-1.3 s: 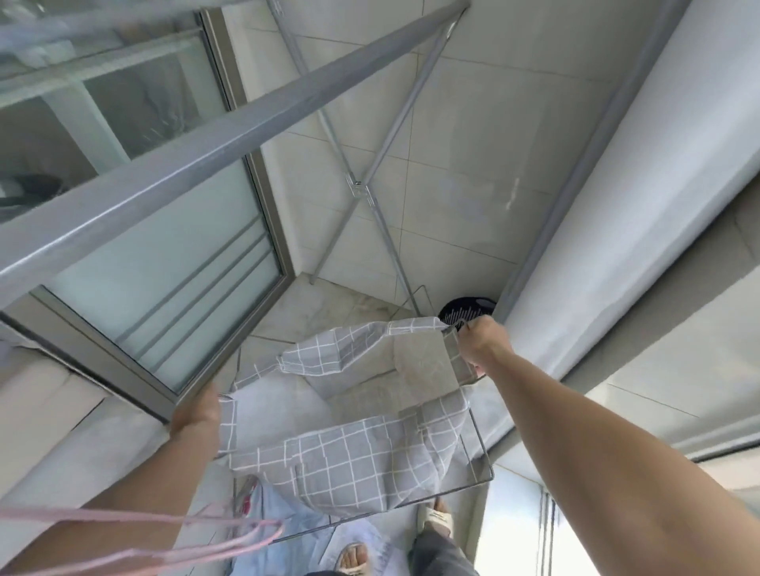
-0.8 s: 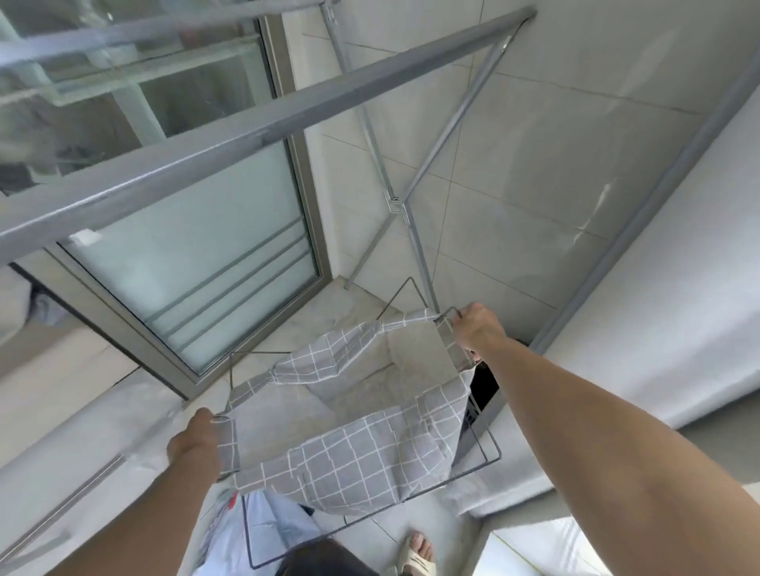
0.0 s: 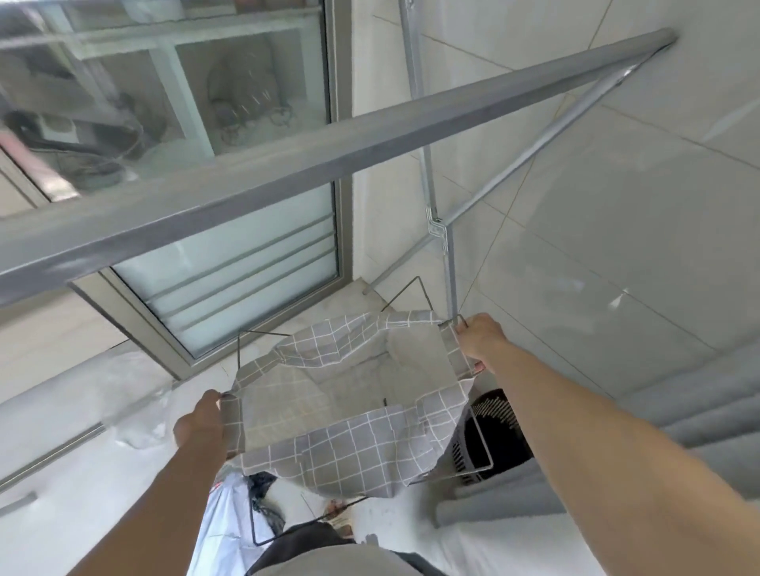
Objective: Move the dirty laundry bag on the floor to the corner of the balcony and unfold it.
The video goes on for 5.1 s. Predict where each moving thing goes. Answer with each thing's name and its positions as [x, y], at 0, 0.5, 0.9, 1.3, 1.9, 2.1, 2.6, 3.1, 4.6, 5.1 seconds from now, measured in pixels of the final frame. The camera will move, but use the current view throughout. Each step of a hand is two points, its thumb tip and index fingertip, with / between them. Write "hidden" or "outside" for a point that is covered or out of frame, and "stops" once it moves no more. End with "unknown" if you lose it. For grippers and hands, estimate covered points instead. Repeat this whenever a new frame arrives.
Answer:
gray checked laundry bag with wire frame: [349, 404] [311, 389] [347, 355] [402, 328] [434, 327] [427, 338] [402, 355] [394, 352] [340, 300] [341, 285]
left hand: [219, 391]/[220, 407] [203, 426]/[192, 439] [227, 421]/[237, 420] [292, 364]/[310, 346] [348, 314]/[364, 305] [348, 321]/[361, 313] [325, 333]/[348, 328] [321, 336]/[343, 335] [271, 340]/[291, 316] [278, 325]/[294, 302]
right hand: [461, 332]/[462, 337] [401, 312]/[399, 317] [444, 316]/[443, 310] [497, 329]/[496, 328] [513, 332]/[507, 357] [504, 347]/[495, 379] [471, 387]/[455, 407] [429, 410]/[436, 436] [381, 324]/[385, 329] [390, 297]/[392, 299]

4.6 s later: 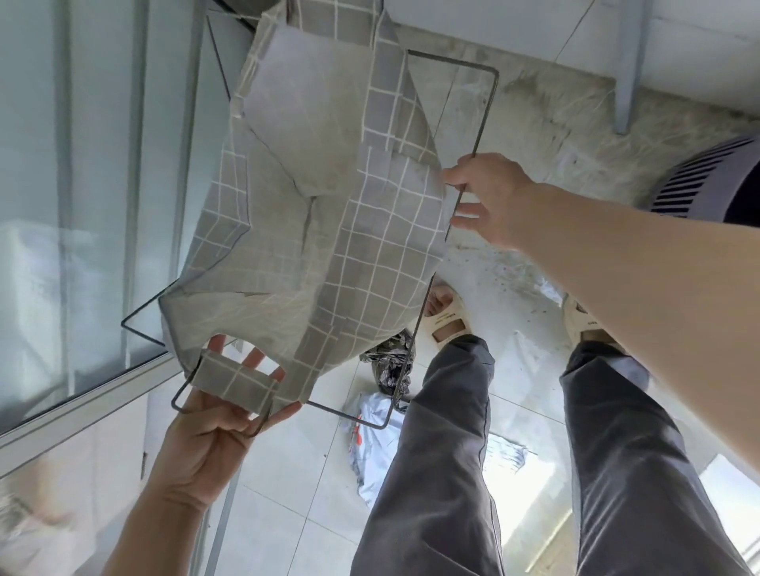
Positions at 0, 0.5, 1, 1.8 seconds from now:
gray checked laundry bag with wire frame: [306, 202] [276, 157] [288, 154] [278, 168]
left hand: [253, 422]/[247, 327] [244, 359]/[227, 274] [270, 316]/[258, 294] [286, 302]/[305, 317]
right hand: [437, 177]/[449, 167] [418, 79]/[423, 70] [410, 253]/[418, 250] [511, 314]/[505, 312]

